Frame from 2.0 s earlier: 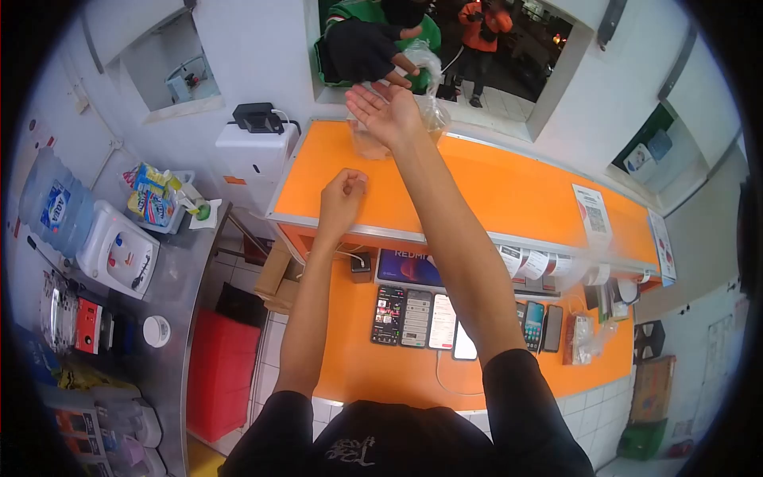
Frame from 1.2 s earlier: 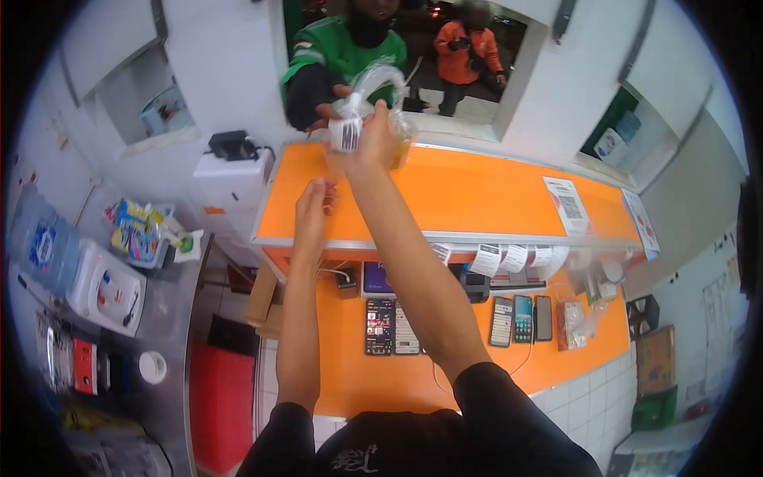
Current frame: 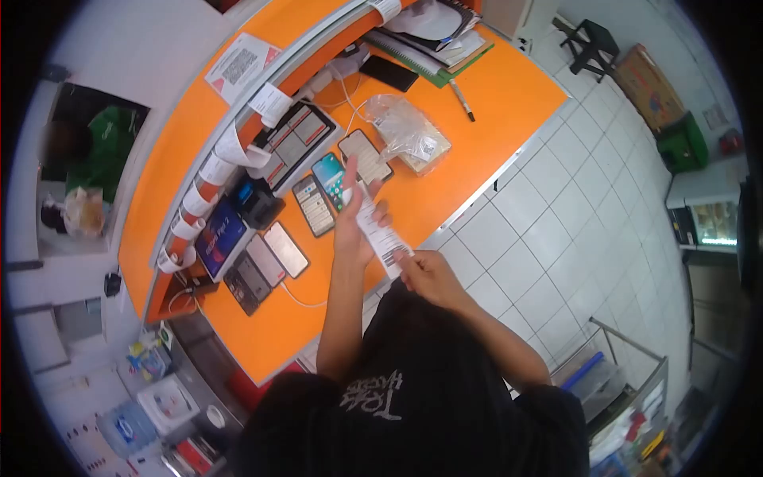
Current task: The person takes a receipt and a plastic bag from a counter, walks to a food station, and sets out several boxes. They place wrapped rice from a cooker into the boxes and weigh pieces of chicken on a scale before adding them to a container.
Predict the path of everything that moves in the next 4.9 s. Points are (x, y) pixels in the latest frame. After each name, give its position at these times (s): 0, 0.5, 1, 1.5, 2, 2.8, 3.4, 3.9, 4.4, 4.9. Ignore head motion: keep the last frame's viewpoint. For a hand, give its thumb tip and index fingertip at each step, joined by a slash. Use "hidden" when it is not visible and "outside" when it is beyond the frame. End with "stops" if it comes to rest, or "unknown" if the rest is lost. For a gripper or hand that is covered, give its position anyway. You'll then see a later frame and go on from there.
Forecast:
small white paper receipt: (381, 236) (391, 171) hidden hidden hidden (535, 77) (504, 80) (499, 51) hidden hidden
clear plastic bag with a red food box: (409, 134) (408, 136) (425, 130) (517, 73) (528, 48) outside outside outside hidden hidden
left hand: (349, 183)/(353, 157) (349, 134)/(358, 126) (436, 133)/(415, 130) (529, 74)/(485, 58) (538, 44)/(492, 31) (522, 57)/(521, 55) (504, 71)/(508, 79) (502, 61)/(498, 51) (565, 112)/(561, 104) (682, 221)/(680, 217)
right hand: (398, 252)/(407, 278) (433, 155)/(442, 121) (466, 124)/(453, 117) (567, 93)/(563, 80) (576, 61)/(573, 54) outside (558, 34)/(553, 34) (590, 309)/(586, 312) (656, 282)/(653, 282) (646, 316)/(643, 312)

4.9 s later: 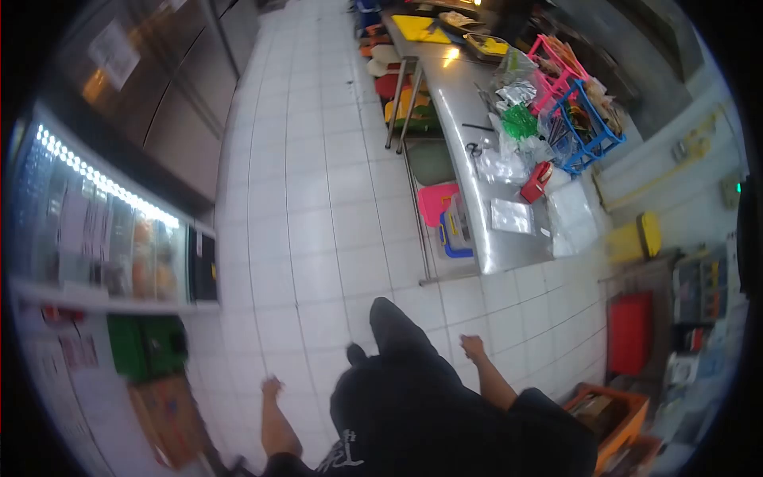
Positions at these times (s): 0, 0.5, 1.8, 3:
left hand: (286, 375)/(284, 378) (280, 180)/(282, 187) (322, 10)/(322, 13) outside
right hand: (458, 333)/(462, 344) (397, 202)/(398, 204) outside/(385, 0) outside

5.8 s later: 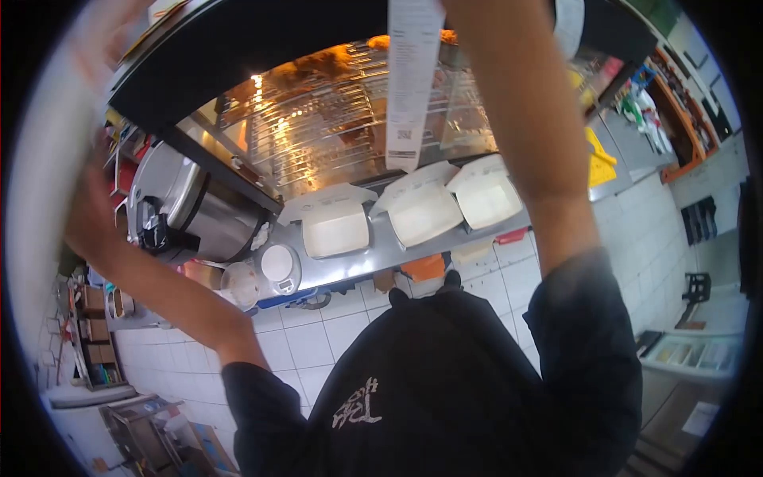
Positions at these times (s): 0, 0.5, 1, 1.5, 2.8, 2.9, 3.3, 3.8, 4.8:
green and orange paper carton: hidden (426, 295) (558, 231) (570, 237) (571, 195) (570, 196) (571, 210) (537, 243) (484, 271)

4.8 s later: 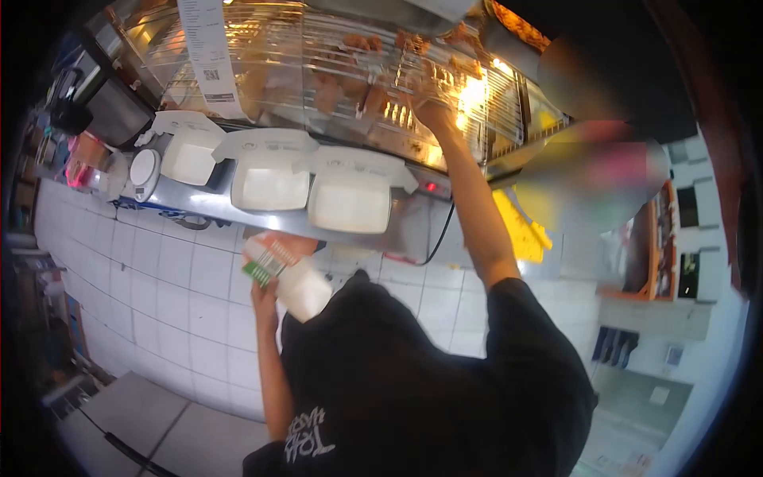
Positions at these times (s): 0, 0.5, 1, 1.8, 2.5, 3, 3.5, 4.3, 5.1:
green and orange paper carton: (287, 274) (265, 300) (371, 214) (558, 255) (563, 205) (572, 212) stops
piece of fried chicken: hidden hidden (424, 224) (549, 275) (558, 219) (568, 225) stops
open white paper food box: (352, 197) (352, 197) (352, 197) (352, 197) (352, 197) (352, 197) (307, 185) (288, 200) (288, 200)
left hand: (274, 275)/(270, 264) (254, 297)/(262, 286) (349, 209)/(358, 202) (550, 246)/(544, 239) (367, 313)/(370, 311) (277, 218)/(269, 208) (231, 200)/(223, 180) (402, 0)/(397, 3) (379, 14)/(378, 12)
right hand: (412, 87)/(413, 61) (414, 65)/(410, 44) (442, 224)/(441, 201) (557, 279)/(550, 272) (558, 228)/(558, 224) (396, 214)/(404, 202) (342, 190)/(356, 188) (374, 93)/(386, 87) (541, 157)/(539, 168)

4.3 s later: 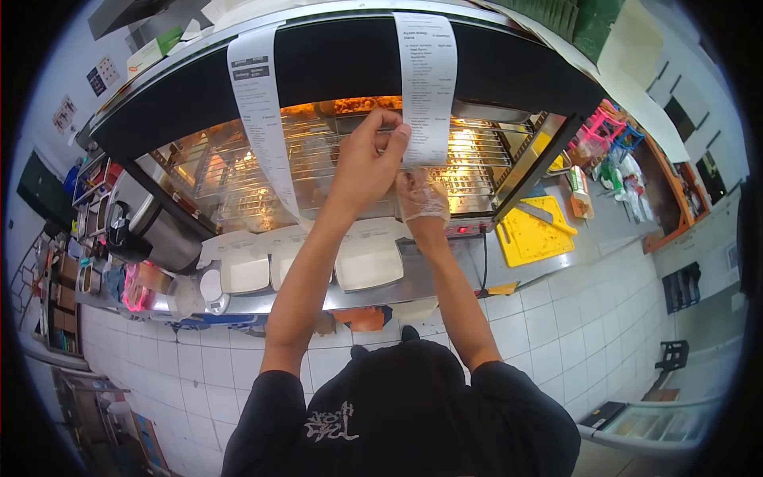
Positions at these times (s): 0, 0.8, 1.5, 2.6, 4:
red food box with white interior: hidden hidden hidden (618, 73) (503, 305)
red food box with white interior: hidden hidden hidden (627, 79) (500, 302)
red food box with white interior: hidden hidden hidden (626, 78) (502, 300)
left hand: (406, 126)/(401, 125) (397, 138)/(393, 134) (457, 80)/(427, 39) (618, 120)/(614, 78) (520, 325)/(501, 279)
right hand: (401, 179)/(406, 172) (523, 170)/(526, 178) (650, 129)/(675, 106) (663, 108)/(665, 84) (537, 298)/(534, 288)

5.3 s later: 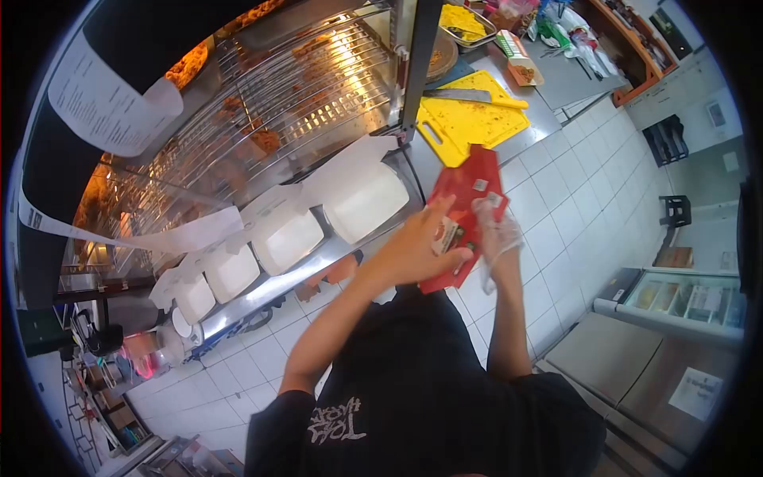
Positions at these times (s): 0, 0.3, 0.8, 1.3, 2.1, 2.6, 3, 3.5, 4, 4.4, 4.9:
red food box with white interior: (459, 223) (488, 208) (465, 136) (419, 165) hidden hidden hidden hidden hidden hidden hidden
red food box with white interior: (463, 221) (493, 210) (524, 113) (435, 111) hidden hidden hidden hidden hidden hidden hidden
steel rice cooker lid: hidden hidden hidden hidden (74, 335) (72, 333) (60, 310) (46, 276) (49, 272) (47, 272) (41, 271)
rice portion in red-printed white wrapper: hidden hidden hidden hidden hidden hidden (114, 257) (115, 259) (114, 291) (117, 295) hidden
left hand: (458, 245)/(451, 198) (443, 190)/(444, 173) (454, 101)/(457, 86) (284, 276)/(299, 289) (82, 345)/(69, 326) (85, 347)/(68, 325) unknown
right hand: (487, 199)/(475, 205) (523, 179)/(511, 184) (548, 80)/(535, 90) (408, 159)/(391, 173) (113, 357)/(118, 330) (104, 366)/(105, 354) unknown

